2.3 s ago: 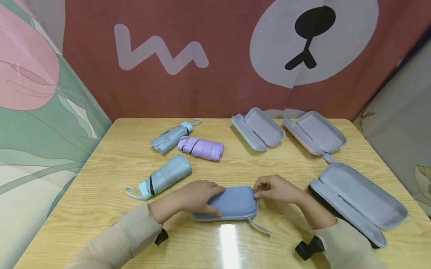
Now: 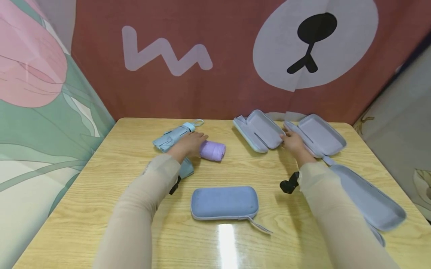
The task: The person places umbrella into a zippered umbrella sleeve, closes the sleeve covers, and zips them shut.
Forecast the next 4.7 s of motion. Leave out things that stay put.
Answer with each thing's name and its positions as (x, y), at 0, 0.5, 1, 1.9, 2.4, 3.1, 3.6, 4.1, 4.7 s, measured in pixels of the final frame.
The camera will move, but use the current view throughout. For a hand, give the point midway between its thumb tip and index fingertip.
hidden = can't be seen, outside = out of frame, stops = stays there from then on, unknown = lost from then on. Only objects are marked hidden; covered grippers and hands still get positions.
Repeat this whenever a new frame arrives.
purple folded umbrella: (204, 149) (205, 150) (206, 151) (210, 147) (216, 143) (220, 143) (223, 147) (227, 150) (232, 154)
mint green zippered case: (259, 132) (258, 132) (259, 133) (250, 138) (247, 141) (241, 144) (238, 145) stops
left hand: (206, 146) (206, 148) (208, 153) (213, 148) (218, 145) (222, 145) (227, 148) (231, 151) (235, 155)
right hand: (285, 132) (285, 133) (285, 135) (279, 135) (274, 137) (267, 136) (263, 136) stops

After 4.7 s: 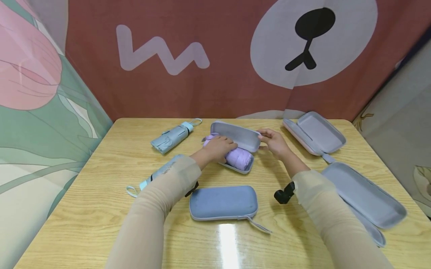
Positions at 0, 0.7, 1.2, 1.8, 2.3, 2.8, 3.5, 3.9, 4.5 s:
mint green zippered case: (234, 146) (233, 147) (232, 148) (230, 148) (230, 148) (228, 148) (227, 151) stops
left hand: (233, 154) (233, 156) (227, 153) (207, 136) (205, 144) (202, 143) (205, 139) (206, 140) (208, 143)
right hand: (260, 134) (258, 133) (257, 133) (259, 134) (256, 134) (253, 134) (251, 141) (251, 144) (247, 146)

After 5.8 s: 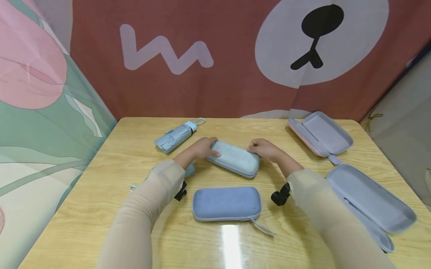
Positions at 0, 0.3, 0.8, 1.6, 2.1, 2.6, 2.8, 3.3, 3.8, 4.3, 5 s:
mint green zippered case: (233, 158) (234, 159) (234, 160) (235, 161) (234, 161) (235, 161) (235, 161) (233, 160) (229, 153) (227, 148) (226, 147)
left hand: (221, 146) (224, 148) (224, 149) (227, 154) (227, 154) (228, 154) (228, 154) (225, 154) (221, 151) stops
right hand: (250, 150) (243, 148) (238, 147) (234, 146) (236, 146) (236, 147) (239, 147) (250, 149) (259, 151) (255, 151) (255, 155)

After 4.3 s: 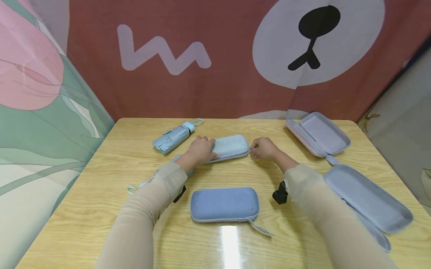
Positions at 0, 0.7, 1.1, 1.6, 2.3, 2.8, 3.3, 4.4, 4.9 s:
left hand: (219, 149) (220, 149) (220, 150) (218, 154) (220, 156) (223, 154) (232, 153) (238, 154) (239, 157)
right hand: (253, 152) (253, 155) (249, 157) (249, 151) (244, 151) (241, 152) (243, 149) (246, 160) (255, 160)

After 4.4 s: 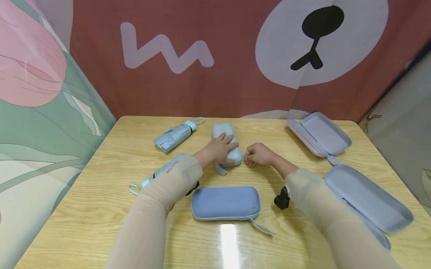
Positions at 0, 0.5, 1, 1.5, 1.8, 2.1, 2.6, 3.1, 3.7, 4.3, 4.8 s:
mint green zippered case: (227, 145) (229, 152) (236, 161) (237, 164) (239, 167) (243, 171) (247, 173) (248, 174) (248, 173) (246, 174) (244, 174)
left hand: (239, 153) (241, 156) (236, 158) (236, 161) (237, 164) (242, 167) (248, 171) (249, 172) (248, 172) (231, 169) (215, 166)
right hand: (248, 160) (257, 160) (264, 162) (267, 171) (269, 177) (270, 188) (274, 195) (272, 199) (270, 199) (279, 183) (291, 160)

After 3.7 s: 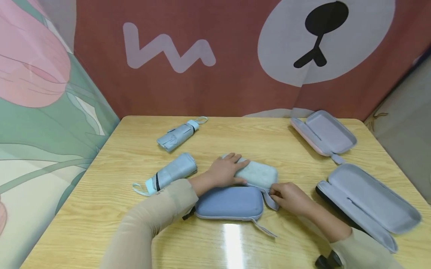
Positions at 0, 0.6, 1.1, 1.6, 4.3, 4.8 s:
pink zippered case with gray lining: (324, 134) (324, 134) (324, 134) (324, 134) (320, 133) (315, 134)
left hand: (250, 171) (233, 169) (217, 166) (203, 165) (182, 169) (182, 168)
right hand: (273, 199) (282, 182) (294, 159) (313, 142) (353, 140) unknown

